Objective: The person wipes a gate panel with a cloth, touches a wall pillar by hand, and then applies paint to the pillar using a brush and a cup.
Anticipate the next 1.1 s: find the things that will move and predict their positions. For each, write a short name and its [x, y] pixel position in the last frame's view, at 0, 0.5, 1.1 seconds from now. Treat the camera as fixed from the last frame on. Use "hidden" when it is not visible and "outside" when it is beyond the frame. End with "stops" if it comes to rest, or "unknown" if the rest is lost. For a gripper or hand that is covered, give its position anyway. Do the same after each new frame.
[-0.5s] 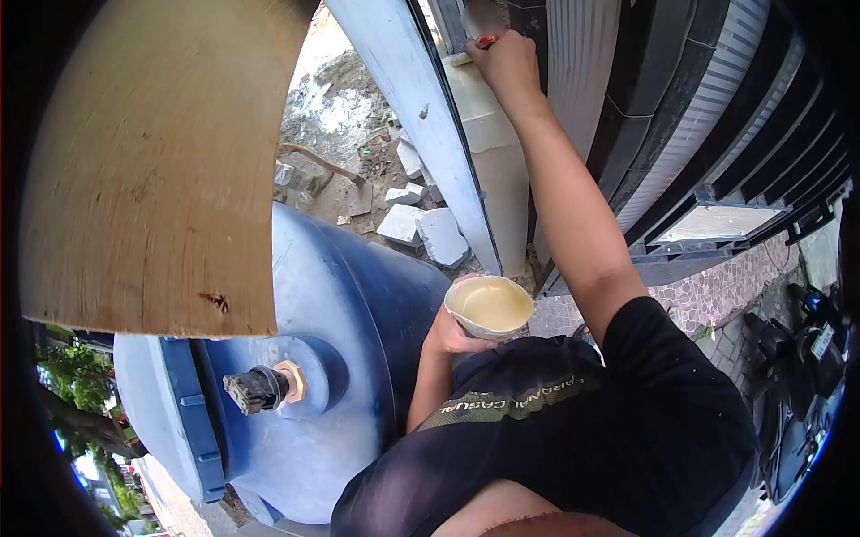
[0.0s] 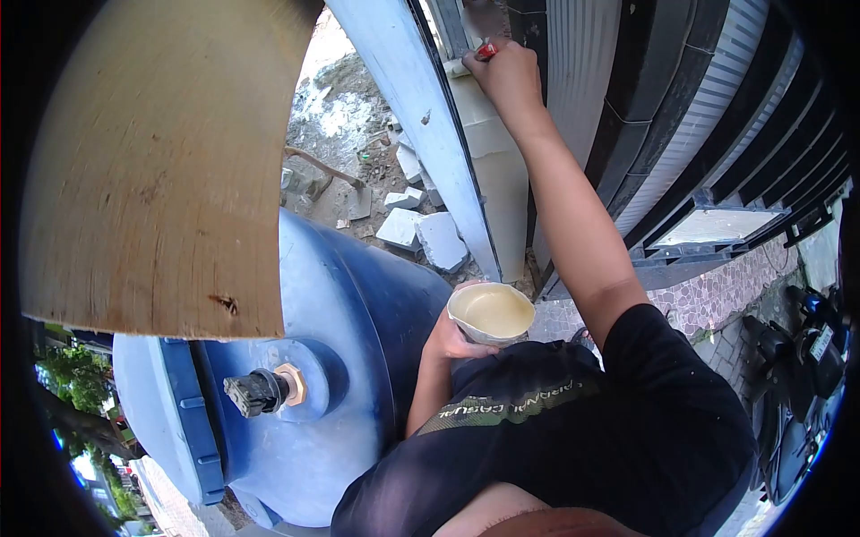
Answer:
red-handled paintbrush: [480, 56] [480, 52] [496, 48]

